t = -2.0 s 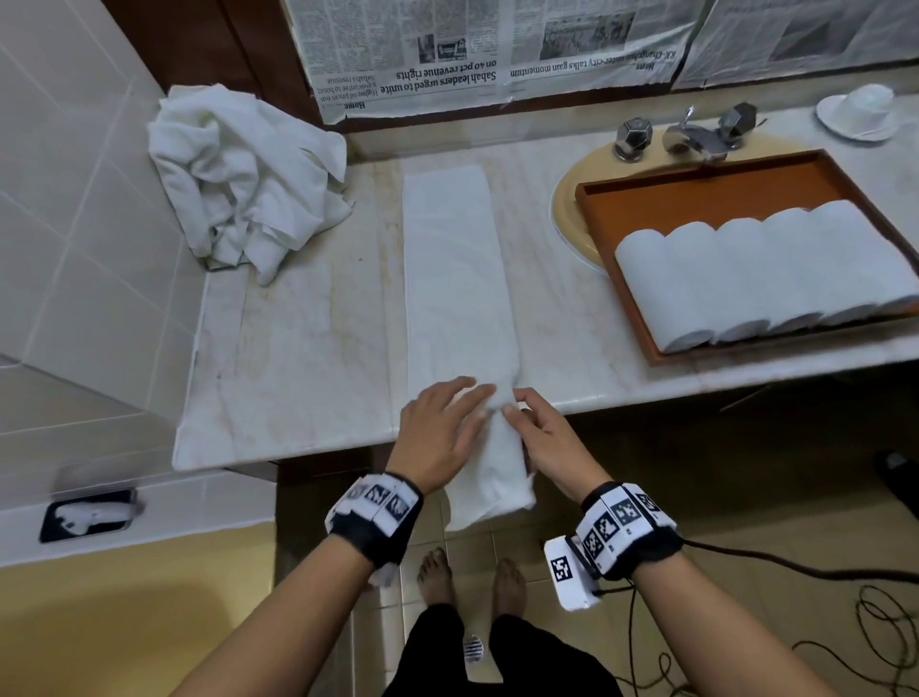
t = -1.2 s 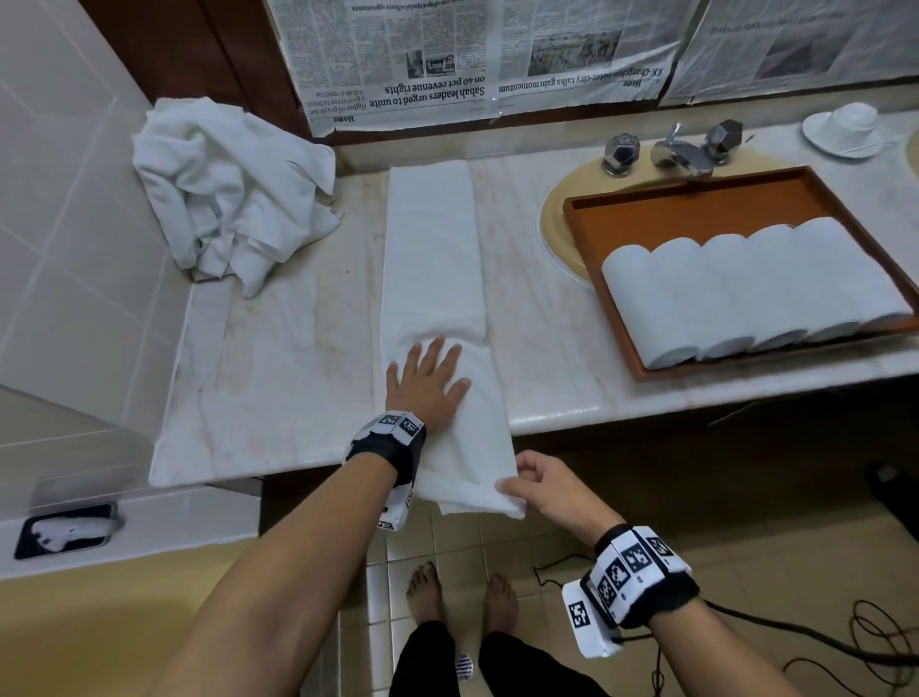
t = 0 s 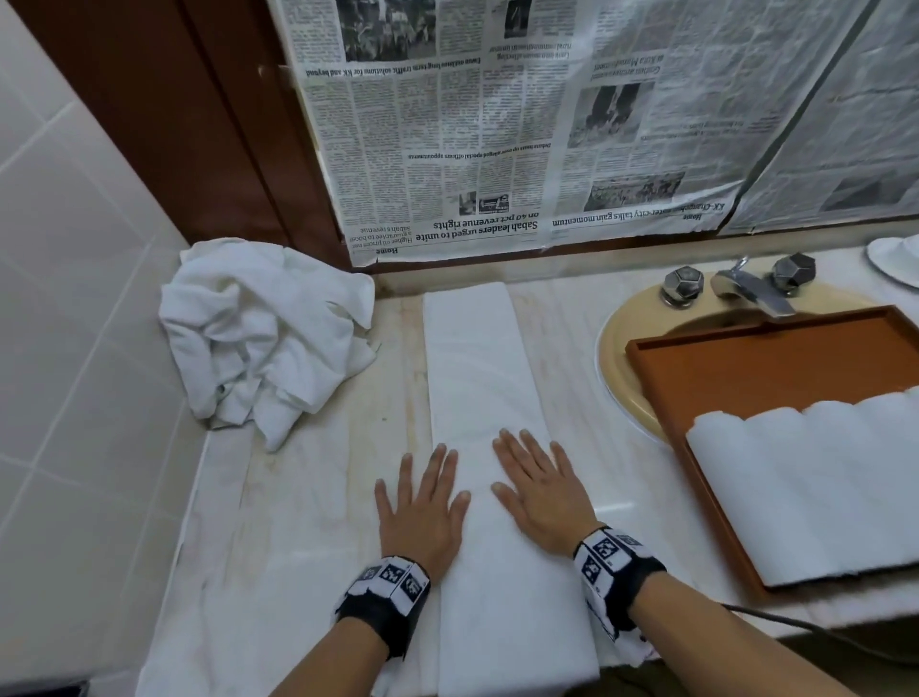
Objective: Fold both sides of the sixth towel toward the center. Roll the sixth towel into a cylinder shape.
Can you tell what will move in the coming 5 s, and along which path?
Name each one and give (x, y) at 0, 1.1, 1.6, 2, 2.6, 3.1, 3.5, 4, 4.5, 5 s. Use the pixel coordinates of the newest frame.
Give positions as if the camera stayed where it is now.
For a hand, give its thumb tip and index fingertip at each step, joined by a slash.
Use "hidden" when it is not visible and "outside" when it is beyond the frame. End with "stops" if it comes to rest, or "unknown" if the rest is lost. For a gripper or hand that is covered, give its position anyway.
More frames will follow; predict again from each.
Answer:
white hand towel: (492, 481) (484, 411) (481, 401) (488, 411) (498, 447) (497, 432) (498, 448) (497, 449) (498, 455) (507, 468)
left hand: (463, 492)/(450, 450) (459, 351)/(452, 327) (457, 325)/(452, 302) (443, 337)/(426, 319) (477, 394)/(463, 364) (470, 357)/(456, 331) (459, 405)/(450, 376) (469, 467)/(460, 430) (480, 526)/(470, 481) (523, 588)/(510, 539)
right hand: (501, 479)/(501, 445) (472, 349)/(467, 329) (471, 320)/(464, 303) (505, 328)/(507, 308) (502, 389)/(497, 363) (497, 361)/(495, 339) (523, 398)/(526, 367) (531, 475)/(532, 437) (547, 530)/(540, 482) (575, 640)/(566, 597)

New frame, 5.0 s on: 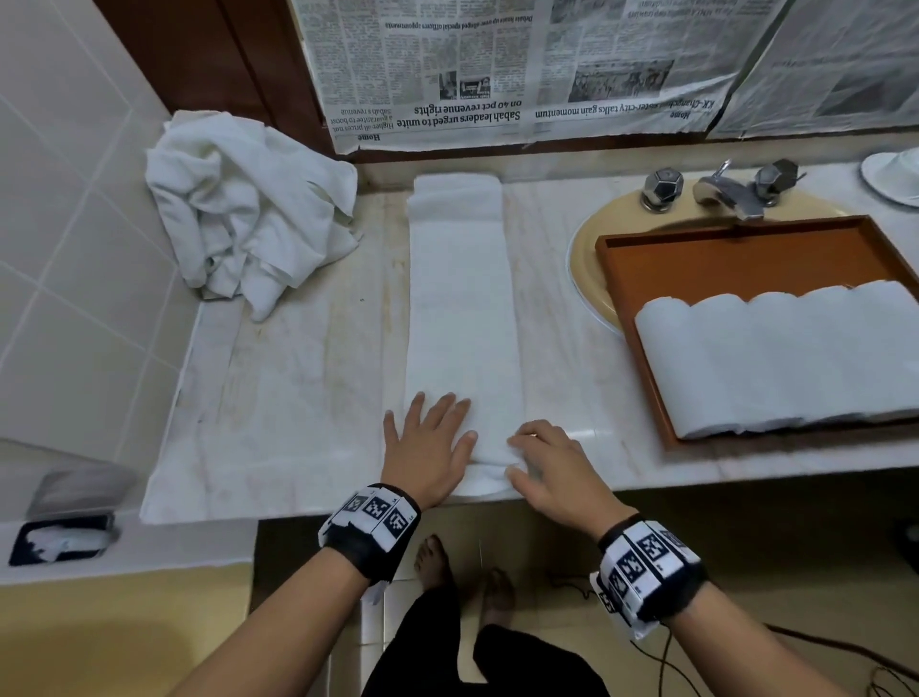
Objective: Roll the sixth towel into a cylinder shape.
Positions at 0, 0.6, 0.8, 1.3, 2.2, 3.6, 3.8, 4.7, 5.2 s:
white hand towel: (464, 333) (463, 340) (462, 341) (459, 341) (460, 344) (465, 345) (465, 347) (468, 334) (467, 300)
left hand: (468, 430)/(464, 396) (467, 460)/(458, 425) (460, 468)/(456, 430) (450, 472)/(445, 455) (444, 498)/(443, 483) (462, 474)/(457, 419) (455, 455)/(451, 415) (436, 356)/(426, 333) (452, 320)/(452, 295)
right hand: (508, 469)/(507, 444) (508, 492)/(522, 477) (506, 492)/(529, 486) (507, 494)/(521, 489) (516, 484)/(522, 481) (500, 451)/(499, 427) (471, 448)/(472, 414) (479, 367)/(490, 342) (462, 321)/(465, 299)

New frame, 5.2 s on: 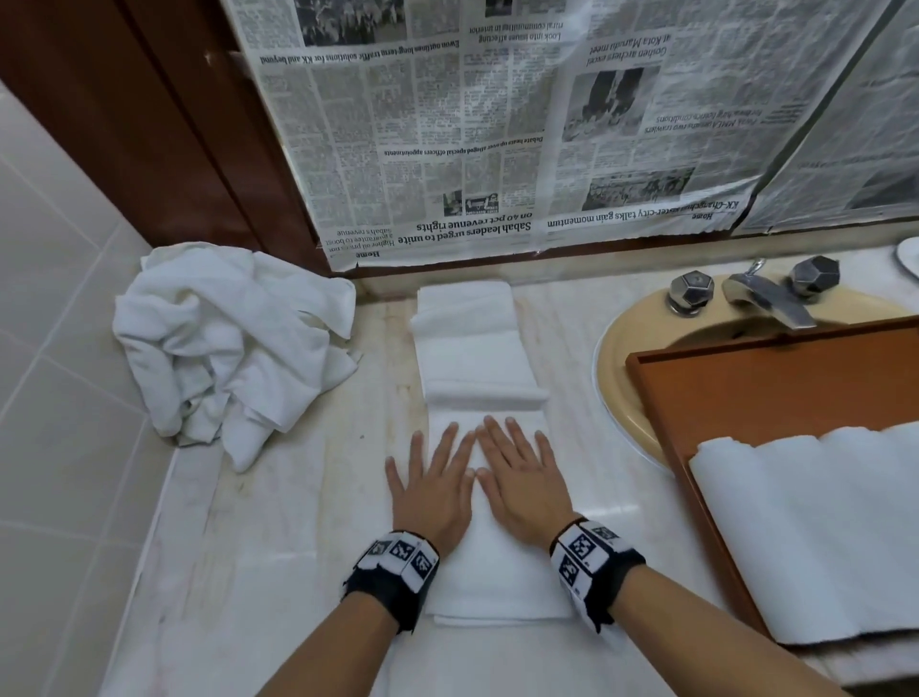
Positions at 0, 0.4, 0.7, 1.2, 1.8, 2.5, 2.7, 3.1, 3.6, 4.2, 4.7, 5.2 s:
white hand towel: (485, 438) (486, 445) (487, 452) (490, 472) (497, 475) (484, 475) (485, 474) (488, 476) (490, 488) (485, 488) (488, 502) (494, 507)
left hand: (469, 467)/(466, 431) (455, 530)/(444, 488) (467, 647)/(473, 610) (457, 624)/(460, 611) (448, 626)/(472, 607) (459, 593)/(453, 582) (462, 595)/(454, 593) (480, 637)/(469, 598) (465, 602)/(456, 585) (480, 656)/(472, 616) (458, 616)/(459, 597) (482, 664)/(469, 612)
right hand: (480, 468)/(481, 432) (541, 523)/(533, 490) (537, 637)/(530, 607) (540, 623)/(542, 622) (564, 643)/(555, 626) (553, 591)/(549, 583) (549, 600)/(544, 590) (555, 634)/(547, 610) (557, 606)/(548, 593) (547, 618)/(534, 583) (545, 673)/(547, 626) (546, 638)/(543, 611)

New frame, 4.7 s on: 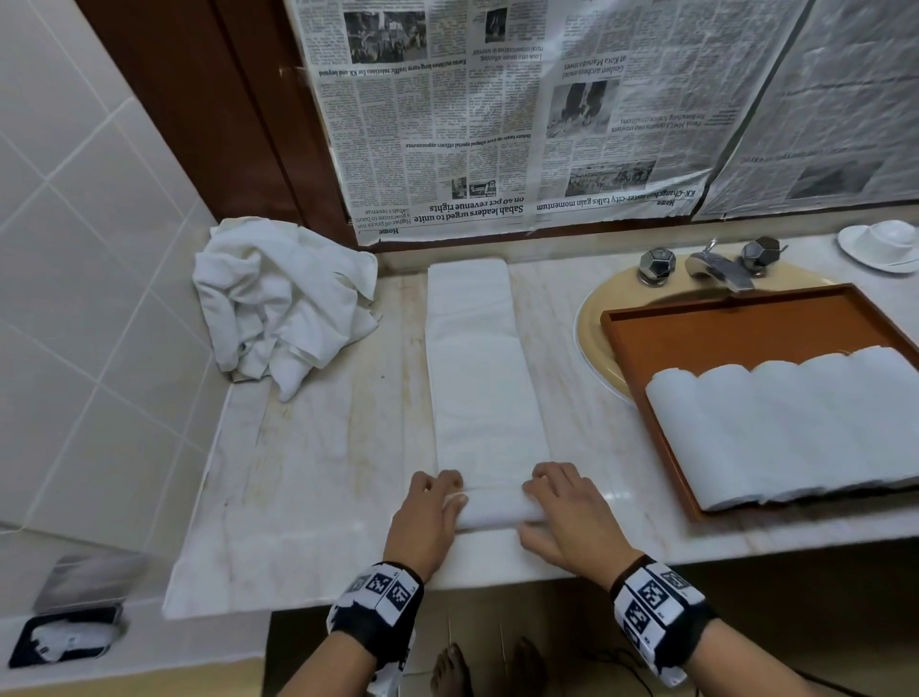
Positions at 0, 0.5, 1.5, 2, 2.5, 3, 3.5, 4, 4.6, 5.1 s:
white hand towel: (484, 412) (489, 416) (493, 420) (492, 425) (489, 429) (485, 428) (492, 436) (493, 443) (486, 441) (490, 455)
left hand: (460, 494)/(460, 485) (477, 523)/(468, 499) (486, 498)/(475, 481) (474, 484)/(472, 460) (490, 508)/(471, 476) (470, 473)/(471, 467) (485, 491)/(474, 472) (490, 517)/(474, 468) (490, 504)/(477, 449) (497, 511)/(481, 467)
right hand: (525, 532)/(529, 506) (527, 509)/(526, 498) (535, 487)/(528, 466) (525, 494)/(524, 471) (527, 469)/(523, 460) (518, 495)/(512, 467) (521, 500)/(516, 475) (510, 491)/(511, 479) (506, 496)/(501, 460) (514, 517)/(508, 474)

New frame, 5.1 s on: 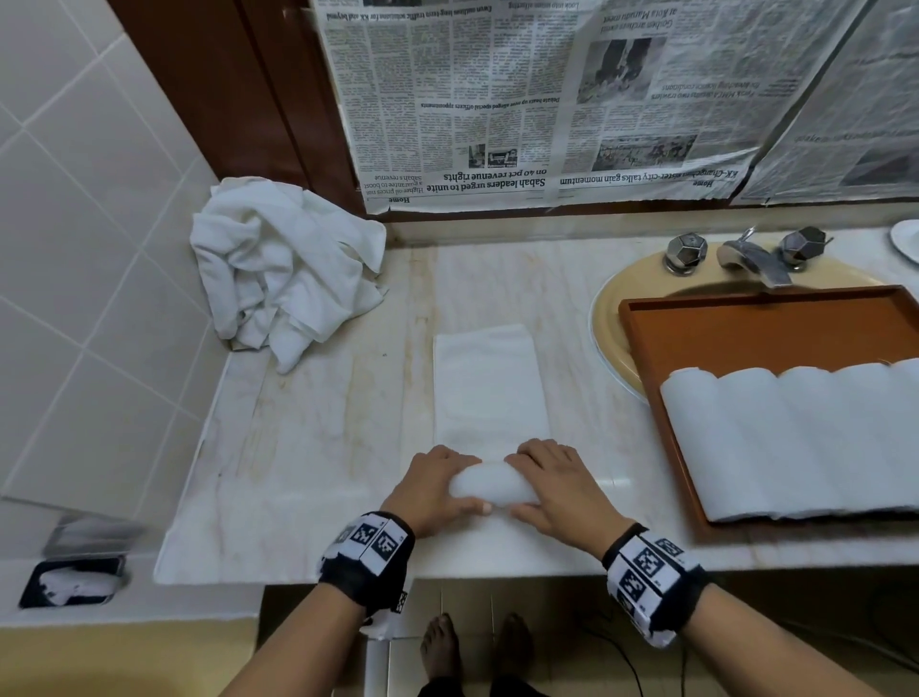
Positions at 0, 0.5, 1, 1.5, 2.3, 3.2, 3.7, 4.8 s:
white hand towel: (490, 446) (487, 454) (491, 458) (496, 469) (491, 478) (499, 465) (494, 454) (503, 480)
left hand: (492, 506)/(480, 457) (479, 492)/(469, 452) (485, 507)/(474, 458) (490, 507)/(475, 459) (490, 483)/(481, 464) (491, 492)/(483, 446) (492, 472)/(474, 425) (504, 460)/(476, 438)
right hand: (509, 512)/(507, 466) (509, 517)/(515, 465) (505, 504)/(515, 456) (505, 509)/(510, 469) (509, 538)/(513, 467) (501, 490)/(510, 444) (501, 485)/(521, 451) (509, 522)/(532, 484)

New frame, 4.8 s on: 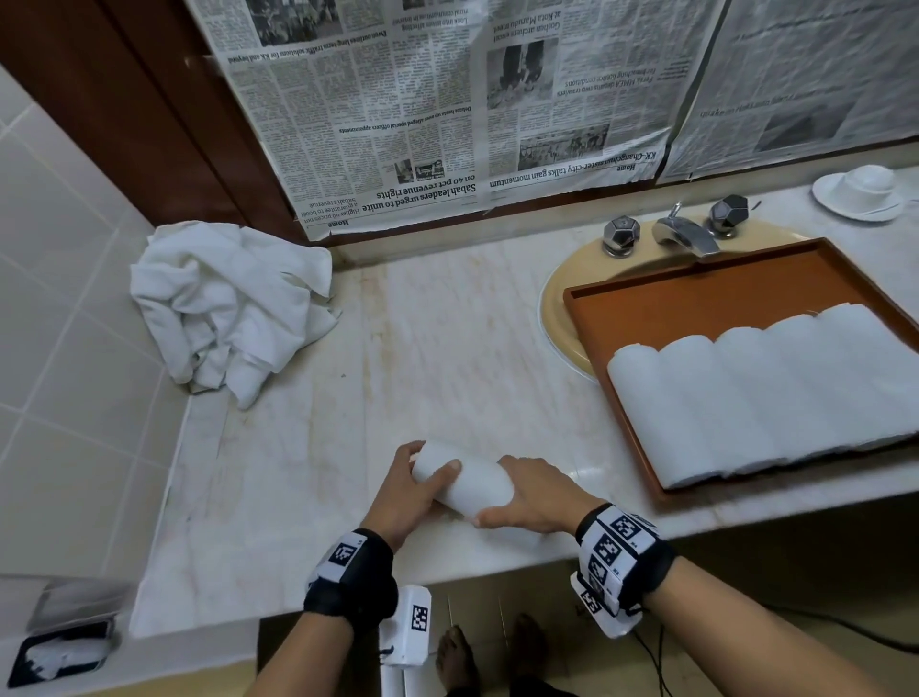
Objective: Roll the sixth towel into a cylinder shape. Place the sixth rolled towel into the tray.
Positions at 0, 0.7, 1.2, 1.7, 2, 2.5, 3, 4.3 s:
white hand towel: (464, 480) (553, 549) (745, 503) outside outside outside outside outside
left hand: (459, 460)/(434, 444) (513, 527)/(514, 485) (668, 464)/(670, 429) outside outside outside outside/(918, 300) (807, 308)/(777, 289)
right hand: (473, 521)/(496, 480) (553, 579)/(559, 521) (751, 527)/(749, 457) outside outside outside outside (880, 336)/(897, 300)

